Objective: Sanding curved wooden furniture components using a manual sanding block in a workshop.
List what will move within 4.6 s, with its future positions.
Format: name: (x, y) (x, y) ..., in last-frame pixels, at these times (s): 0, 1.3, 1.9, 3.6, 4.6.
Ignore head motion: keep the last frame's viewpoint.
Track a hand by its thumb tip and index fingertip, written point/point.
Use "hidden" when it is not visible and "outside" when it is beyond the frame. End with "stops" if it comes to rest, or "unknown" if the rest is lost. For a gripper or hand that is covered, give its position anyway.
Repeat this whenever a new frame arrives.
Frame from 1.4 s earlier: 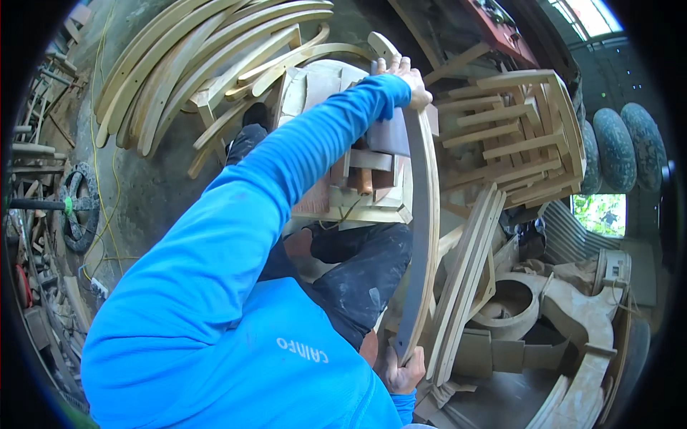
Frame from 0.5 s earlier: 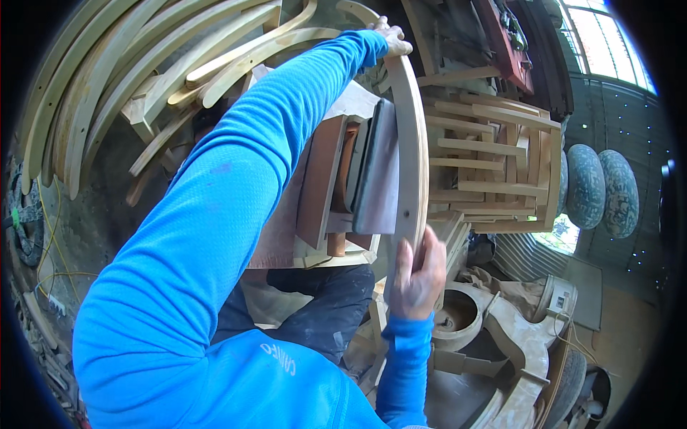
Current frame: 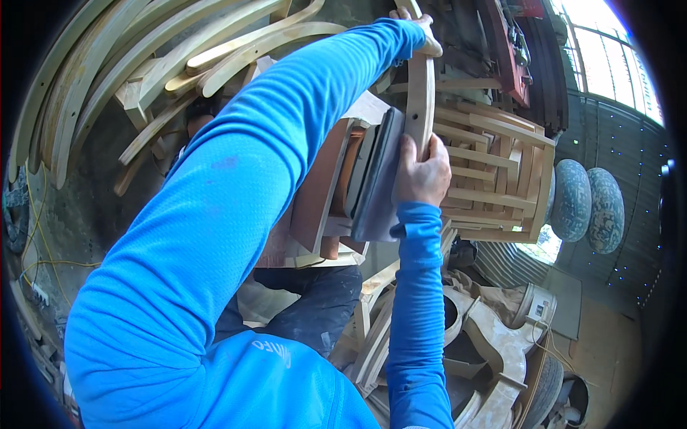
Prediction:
curved wooden furniture rail: (422, 66) (407, 191) (410, 167) (434, 151) (406, 112)
left hand: (434, 54)/(423, 18) (400, 220)/(430, 185) (442, 119)/(464, 67) (483, 91)/(472, 57) (404, 57)/(406, 29)
right hand: (405, 138)/(424, 132) (317, 283)/(344, 274) (339, 264)/(365, 255) (375, 246)/(399, 240) (383, 222)/(404, 210)

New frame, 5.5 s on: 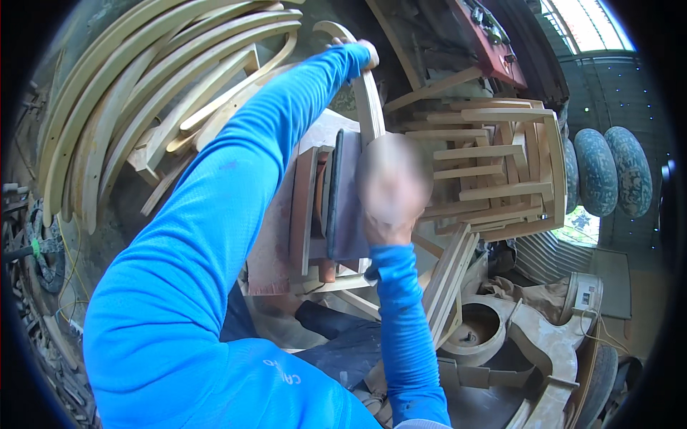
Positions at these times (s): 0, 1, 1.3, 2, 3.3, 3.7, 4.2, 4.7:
curved wooden furniture rail: (369, 102) (397, 307) (392, 340) (398, 297) (420, 210) (421, 148) (428, 163) (350, 316)
right hand: (395, 203)/(412, 190) (326, 428)/(338, 424) outside (334, 416)/(345, 411) (372, 369)/(389, 360) (407, 252)/(424, 237) (400, 264)/(418, 253) (343, 425)/(353, 419)

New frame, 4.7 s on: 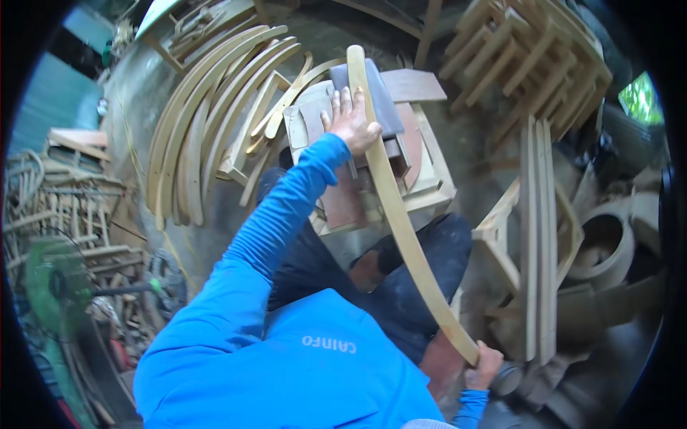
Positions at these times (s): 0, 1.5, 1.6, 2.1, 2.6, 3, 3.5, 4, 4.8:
curved wooden furniture rail: (395, 209) (386, 160) (383, 181) (398, 202) (560, 151) (454, 124) (398, 222) (398, 215) (396, 216)
left hand: (378, 126)/(356, 88) (371, 104)/(360, 74) (388, 173)/(401, 133) (406, 231)/(435, 227) (547, 160)/(578, 144) outside (370, 94)/(341, 67) (374, 107)/(358, 78) (373, 110)/(360, 78)
right hand: (474, 357)/(480, 342) (446, 272)/(458, 246) (455, 296)/(463, 281) (476, 324)/(484, 315) (551, 347)/(582, 358) (458, 249)/(521, 218) (439, 346)/(460, 334) (452, 351)/(472, 329) (450, 357)/(466, 332)

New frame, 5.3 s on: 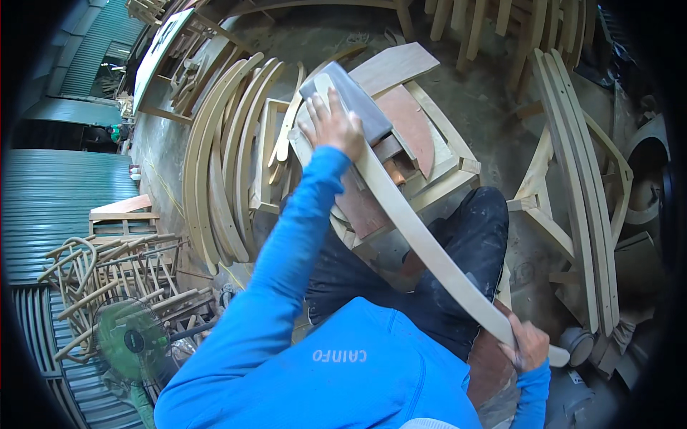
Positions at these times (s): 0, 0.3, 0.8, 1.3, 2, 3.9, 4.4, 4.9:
curved wooden furniture rail: (408, 223) (394, 200) (374, 148) (393, 200) (348, 105) (326, 89) (308, 62) (324, 99)
left hand: (352, 114)/(326, 88) (340, 95)/(316, 73) (319, 55)/(299, 43) (379, 154)/(343, 126) (322, 58)/(301, 44) (294, 43)/(281, 38) (297, 30)/(280, 28) (314, 65)/(290, 53)
right hand: (500, 344)/(512, 313) (498, 331)/(493, 306) (431, 234)/(419, 195) (460, 297)/(455, 266) (393, 174)/(378, 137) (406, 171)/(386, 150) (370, 124)/(346, 105) (425, 205)/(409, 174)

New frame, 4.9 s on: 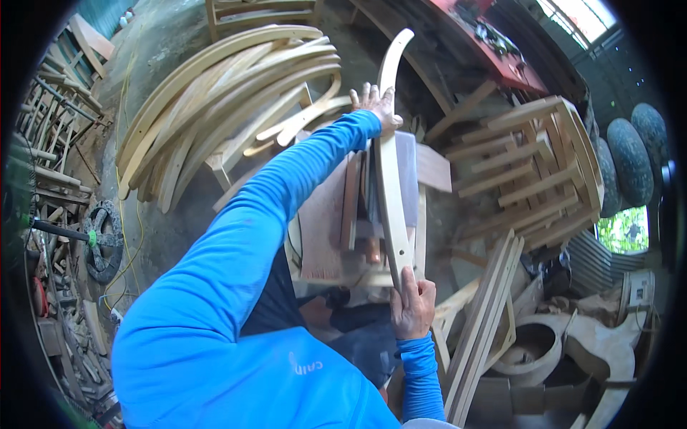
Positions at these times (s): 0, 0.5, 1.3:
curved wooden furniture rail: (388, 156) (399, 233) (401, 137)
left hand: (396, 118)/(388, 87) (409, 231)/(402, 186) (412, 127)/(403, 92)
right hand: (396, 293)/(407, 268) (390, 345)/(396, 328) (395, 227)/(397, 201)

